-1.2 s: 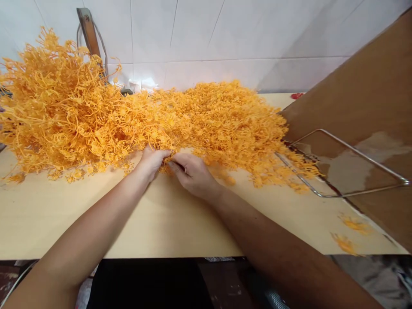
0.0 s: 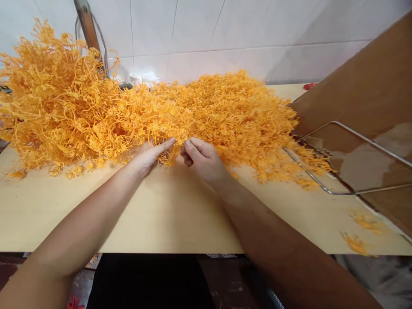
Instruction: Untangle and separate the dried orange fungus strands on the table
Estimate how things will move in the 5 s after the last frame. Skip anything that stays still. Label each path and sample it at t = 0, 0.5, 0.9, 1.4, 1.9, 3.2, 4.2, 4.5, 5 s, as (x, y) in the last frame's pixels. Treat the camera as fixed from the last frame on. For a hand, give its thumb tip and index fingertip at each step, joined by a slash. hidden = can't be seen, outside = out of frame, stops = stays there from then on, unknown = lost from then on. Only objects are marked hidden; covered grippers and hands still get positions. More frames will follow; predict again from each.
tangled bunch of orange strands: (171, 150) (171, 151) (172, 150) (174, 146) (174, 153) (155, 147) (162, 150) (167, 151) (171, 154)
left hand: (176, 138)/(175, 137) (173, 142)/(173, 141) (169, 134)/(178, 136) (173, 140)/(171, 145) (173, 144)/(171, 142) (160, 148)/(156, 141) (162, 140)/(157, 144) (172, 147)/(172, 144) (180, 161)/(182, 153)
right hand: (183, 140)/(185, 156) (179, 146)/(185, 160) (167, 164)/(178, 157) (199, 128)/(204, 148) (164, 162)/(166, 163) (143, 244)/(151, 246) (154, 188)/(167, 196) (173, 160)/(177, 168) (179, 151)/(184, 147)

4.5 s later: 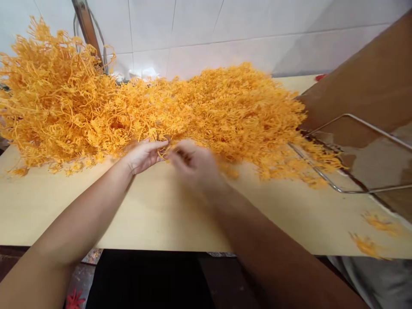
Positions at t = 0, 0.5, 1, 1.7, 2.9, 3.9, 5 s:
tangled bunch of orange strands: (164, 148) (168, 150) (171, 152) (177, 153) (180, 151) (177, 152) (176, 153)
left hand: (169, 143)/(170, 140) (177, 158)/(180, 149) (178, 149)/(176, 152) (186, 153)/(177, 159) (190, 155)/(179, 167) (194, 168)/(186, 157) (182, 142)/(182, 150)
right hand: (170, 156)/(173, 164) (176, 147)/(182, 144) (179, 149)/(184, 158) (179, 139)/(190, 154) (184, 136)/(191, 144) (231, 126)/(231, 121) (177, 156)/(189, 166)

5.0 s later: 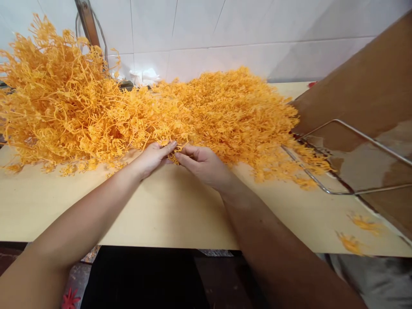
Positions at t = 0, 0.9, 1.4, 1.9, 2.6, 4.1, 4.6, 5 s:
tangled bunch of orange strands: (174, 153) (177, 153) (174, 152) (172, 153) (156, 146) (174, 157) (168, 155) (164, 154)
left hand: (180, 142)/(179, 149) (179, 153)/(176, 157) (176, 162)/(175, 164) (184, 144)/(181, 148) (162, 135)/(162, 140) (179, 145)/(178, 151) (165, 142)/(165, 145) (172, 143)/(168, 149)
right hand: (175, 156)/(186, 166) (185, 145)/(186, 150) (172, 153)/(182, 158) (175, 159)/(175, 163) (160, 185)/(169, 194) (175, 158)/(180, 160) (171, 167)/(172, 176) (206, 141)/(200, 138)

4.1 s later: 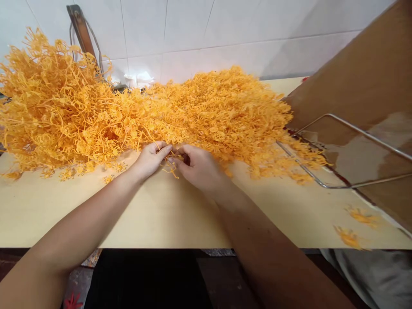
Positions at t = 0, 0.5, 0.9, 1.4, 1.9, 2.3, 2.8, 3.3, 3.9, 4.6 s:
tangled bunch of orange strands: (170, 159) (163, 157) (159, 156) (162, 158) (161, 158) (163, 158) (162, 159) (169, 154) (168, 159) hidden
left hand: (174, 147)/(173, 153) (161, 144)/(160, 147) (168, 145)/(163, 151) (173, 151)/(163, 157) (174, 147)/(166, 156) (173, 142)/(173, 148) (169, 142)/(169, 149) (170, 146)/(174, 143) (186, 154)/(183, 149) unknown
right hand: (171, 159)/(175, 161) (166, 169)/(168, 178) (200, 141)/(195, 139) (170, 151)/(180, 152) (188, 143)/(192, 148) (170, 158)/(178, 159) (168, 158)/(175, 166) (191, 146)/(192, 149) (172, 145)/(182, 151) (158, 179)/(163, 189)

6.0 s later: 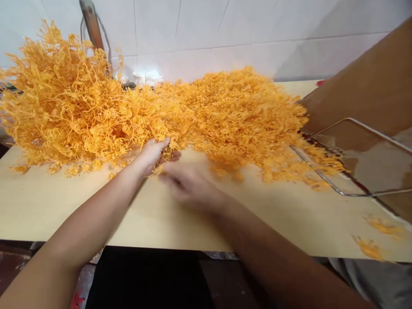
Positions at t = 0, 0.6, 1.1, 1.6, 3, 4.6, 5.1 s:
tangled bunch of orange strands: hidden (168, 157) (170, 159) (166, 154) (174, 153) (178, 153) (177, 157)
right hand: (165, 179)/(177, 187) (202, 147)/(194, 145) (175, 154)/(187, 160) (187, 159)/(195, 164) (180, 166)/(184, 174) (189, 147)/(188, 147) (199, 142)/(203, 145)

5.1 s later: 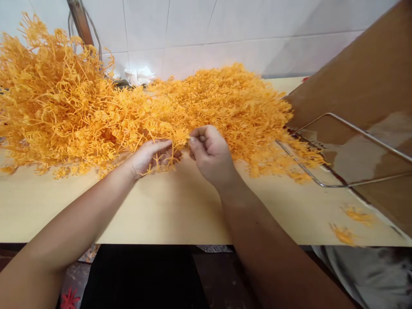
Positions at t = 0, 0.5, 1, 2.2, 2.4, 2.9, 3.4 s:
tangled bunch of orange strands: (166, 154) (164, 155) (164, 157) (157, 155) (159, 152) (162, 155) (158, 155)
left hand: (176, 142)/(175, 148) (185, 157)/(176, 144) (172, 136)/(172, 145) (172, 129)/(169, 147) (160, 121)/(167, 148) (173, 133)/(174, 147) (168, 129)/(165, 144)
right hand: (187, 139)/(191, 141) (169, 150)/(183, 151) (177, 143)/(184, 154) (187, 147)/(183, 142) (211, 137)/(213, 127) (168, 152)/(176, 160) (177, 151)/(178, 156)

